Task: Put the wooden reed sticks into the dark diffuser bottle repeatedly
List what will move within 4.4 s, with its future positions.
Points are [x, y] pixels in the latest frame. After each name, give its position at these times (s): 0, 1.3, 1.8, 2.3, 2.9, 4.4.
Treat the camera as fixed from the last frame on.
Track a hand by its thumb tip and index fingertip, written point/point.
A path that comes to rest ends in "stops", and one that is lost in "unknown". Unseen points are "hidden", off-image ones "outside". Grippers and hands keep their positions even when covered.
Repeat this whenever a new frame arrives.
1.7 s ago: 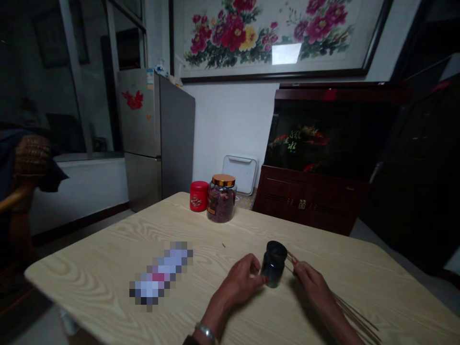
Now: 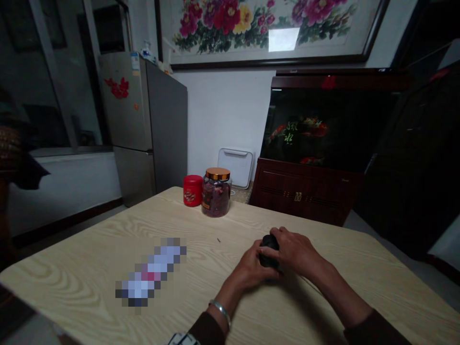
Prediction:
round black bottle cap: [270, 241] [270, 246] [275, 234] [290, 289] [282, 298] [282, 298]
left hand: [280, 278]/[271, 247] [276, 283]/[270, 255] [277, 283]/[269, 257] [277, 282]/[269, 255] [277, 282]/[270, 254] [278, 274]/[269, 248]
right hand: [260, 247]/[270, 240] [268, 257]/[266, 241] [275, 245]/[270, 225] [286, 295]/[299, 289] [311, 279]/[307, 282] [285, 220]/[285, 218]

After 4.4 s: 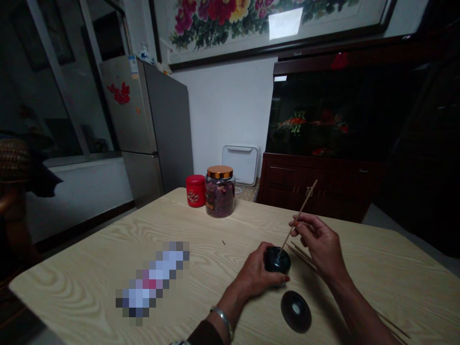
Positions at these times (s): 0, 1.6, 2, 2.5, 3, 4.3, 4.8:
wooden reed stick: [298, 218] [282, 223] [282, 223] [282, 223] [282, 223] hidden hidden
wooden reed stick: hidden [325, 264] [343, 210] [307, 216] [281, 217] hidden hidden
right hand: [295, 221]/[295, 218] [322, 264]/[332, 269] [342, 211]/[342, 213] [304, 221]/[303, 222] [292, 232]/[291, 235] unknown

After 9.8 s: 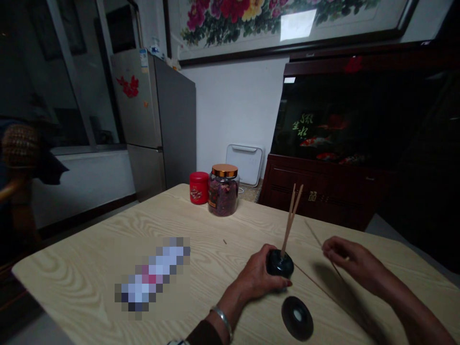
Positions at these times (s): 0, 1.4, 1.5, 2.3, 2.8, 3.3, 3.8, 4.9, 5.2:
dark glass diffuser bottle: [280, 266] [279, 266] [280, 266] [279, 266] [279, 265] [280, 266] [278, 262] [299, 259] [299, 259]
wooden reed stick: [329, 294] [327, 291] [328, 292] [349, 216] [301, 217] hidden hidden hidden hidden
left hand: [292, 288]/[281, 256] [292, 288]/[280, 256] [292, 289]/[281, 256] [292, 289]/[280, 256] [292, 288]/[281, 255] [292, 288]/[281, 256] [286, 277]/[268, 236] [270, 207]/[259, 166] [273, 180]/[253, 129]
right hand: [325, 251]/[328, 252] [333, 287]/[329, 287] [335, 291]/[328, 289] [343, 221]/[345, 223] [297, 230]/[299, 231] [294, 235]/[298, 242] [288, 257]/[286, 240] [424, 209]/[405, 162] outside

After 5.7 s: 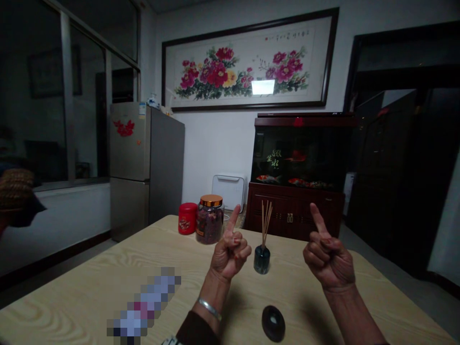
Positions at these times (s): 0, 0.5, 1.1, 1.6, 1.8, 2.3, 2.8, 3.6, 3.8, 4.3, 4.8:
dark glass diffuser bottle: [262, 260] [261, 258] [256, 280] [256, 283] [256, 282] [257, 283] [255, 280] [253, 278] stops
round black bottle cap: [273, 322] [273, 322] [273, 322] [273, 322] [273, 322] [274, 324] [275, 255] [261, 262] stops
bunch of wooden reed sticks: [265, 224] [265, 224] [256, 238] [291, 249] [301, 291] [303, 302] stops
left hand: [240, 241]/[236, 209] [250, 271]/[246, 259] [265, 299]/[261, 271] [267, 299]/[261, 273] [266, 300]/[261, 272] [267, 300]/[262, 273] [266, 299]/[259, 270] [264, 296]/[260, 265] stops
right hand: [322, 239]/[313, 208] [260, 250]/[265, 241] [253, 250]/[250, 256] [294, 260]/[302, 269] [304, 299]/[304, 298] [283, 313]/[279, 299] [270, 261]/[271, 247] [257, 268]/[256, 253] [255, 275]/[257, 249] [255, 269]/[256, 251] [255, 278]/[253, 250]

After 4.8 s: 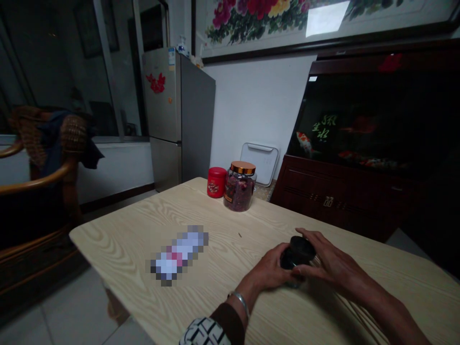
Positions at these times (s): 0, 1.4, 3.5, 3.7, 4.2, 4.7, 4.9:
dark glass diffuser bottle: [293, 263] [295, 265] [303, 277] [303, 277] [303, 277] [303, 277] [298, 270]
left hand: [308, 285]/[301, 251] [307, 285]/[300, 249] [288, 243]/[268, 258] [295, 201]/[279, 232] [273, 196]/[270, 237] [294, 255]/[284, 243] [305, 286]/[298, 257]
right hand: [299, 264]/[296, 230] [313, 247]/[316, 226] [347, 255]/[346, 279] [446, 218]/[416, 259] [448, 234]/[410, 275] [320, 243]/[322, 250] [293, 251]/[303, 247]

